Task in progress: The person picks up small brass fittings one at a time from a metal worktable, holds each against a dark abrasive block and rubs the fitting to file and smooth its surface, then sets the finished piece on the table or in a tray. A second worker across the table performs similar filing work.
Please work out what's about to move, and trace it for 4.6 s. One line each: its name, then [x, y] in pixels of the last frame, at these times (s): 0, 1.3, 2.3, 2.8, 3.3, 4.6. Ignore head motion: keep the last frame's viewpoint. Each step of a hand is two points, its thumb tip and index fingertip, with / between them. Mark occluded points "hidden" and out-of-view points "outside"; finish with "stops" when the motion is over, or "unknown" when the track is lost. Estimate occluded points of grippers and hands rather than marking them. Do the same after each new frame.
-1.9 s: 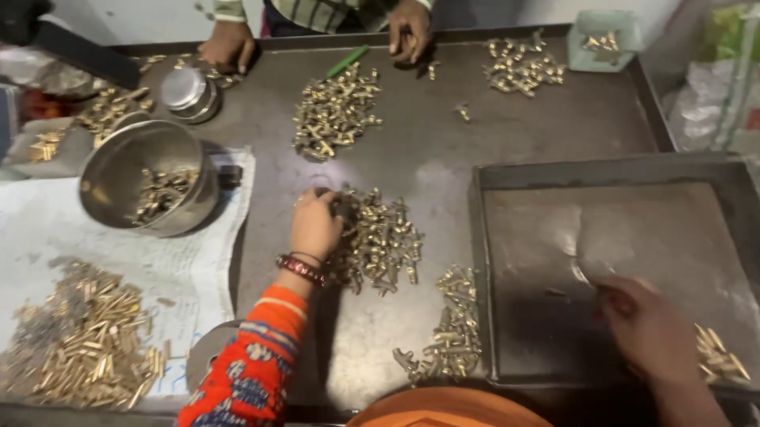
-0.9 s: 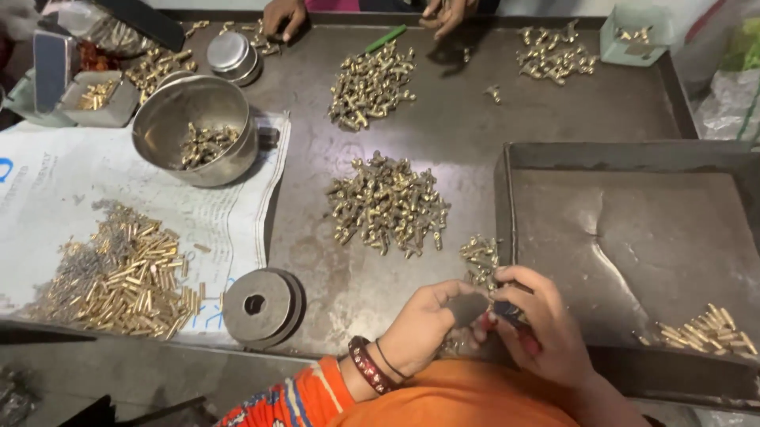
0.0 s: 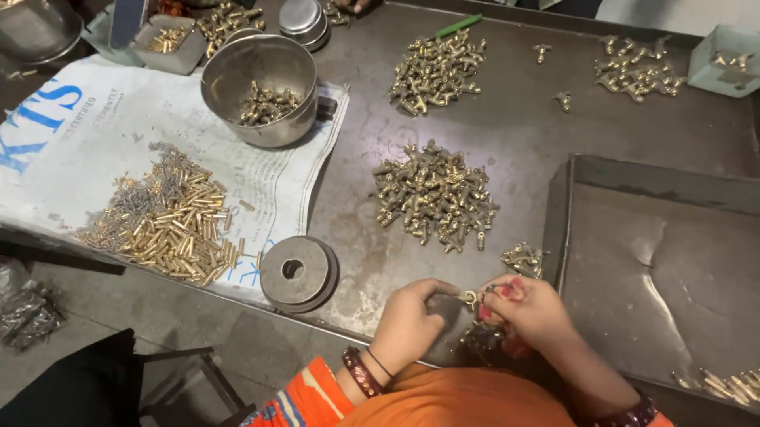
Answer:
red-handled hand tool: [499, 304] [736, 400] [549, 338] [539, 329] [543, 315] [627, 348]
small brass fitting: hidden hidden [522, 318] [504, 304] [494, 305] hidden
left hand: [442, 312]/[452, 292] [489, 255]/[511, 237] [508, 313]/[516, 318] [470, 317]/[500, 281] [450, 329]/[472, 307] [459, 209]/[467, 208]
right hand: [486, 301]/[481, 300] [733, 395]/[746, 396] [531, 326]/[534, 303] [539, 310]/[527, 288] [526, 317]/[519, 305] [601, 342]/[605, 315]

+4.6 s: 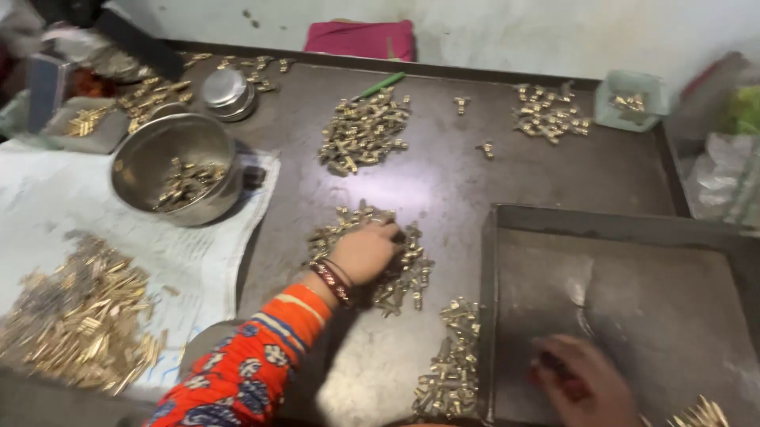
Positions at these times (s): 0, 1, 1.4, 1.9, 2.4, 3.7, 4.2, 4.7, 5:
red-handled hand tool: [563, 375] [542, 341] [531, 347] [469, 394] [510, 364] [458, 406] [524, 386] [627, 389] [516, 384]
small brass fitting: hidden hidden hidden [447, 370] [420, 353] hidden hidden hidden hidden
left hand: [389, 254]/[397, 251] [446, 390]/[470, 370] [427, 381]/[454, 355] [436, 374]/[450, 372] [403, 345]/[416, 344] [416, 382]/[433, 378] [373, 223]/[376, 213] [447, 373]/[475, 359] [448, 377]/[468, 353]
right hand: [539, 372]/[539, 344] [534, 349]/[545, 339] [517, 349]/[522, 340] [459, 396]/[460, 366] [506, 352]/[498, 340] [450, 411]/[446, 382] [498, 381]/[514, 365] [625, 392]/[638, 393] [499, 392]/[502, 360]

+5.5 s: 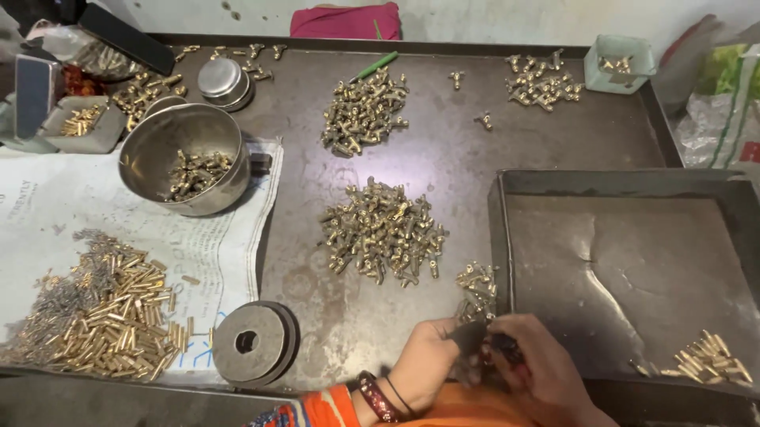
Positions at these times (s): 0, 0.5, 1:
red-handled hand tool: [506, 348] [536, 326] [544, 329]
small brass fitting: [486, 337] [476, 316] hidden
left hand: [470, 339]/[481, 340] [455, 310]/[466, 303] [447, 315]/[450, 301]
right hand: [494, 351]/[494, 327] [530, 319]/[519, 307] [529, 324]/[525, 314]

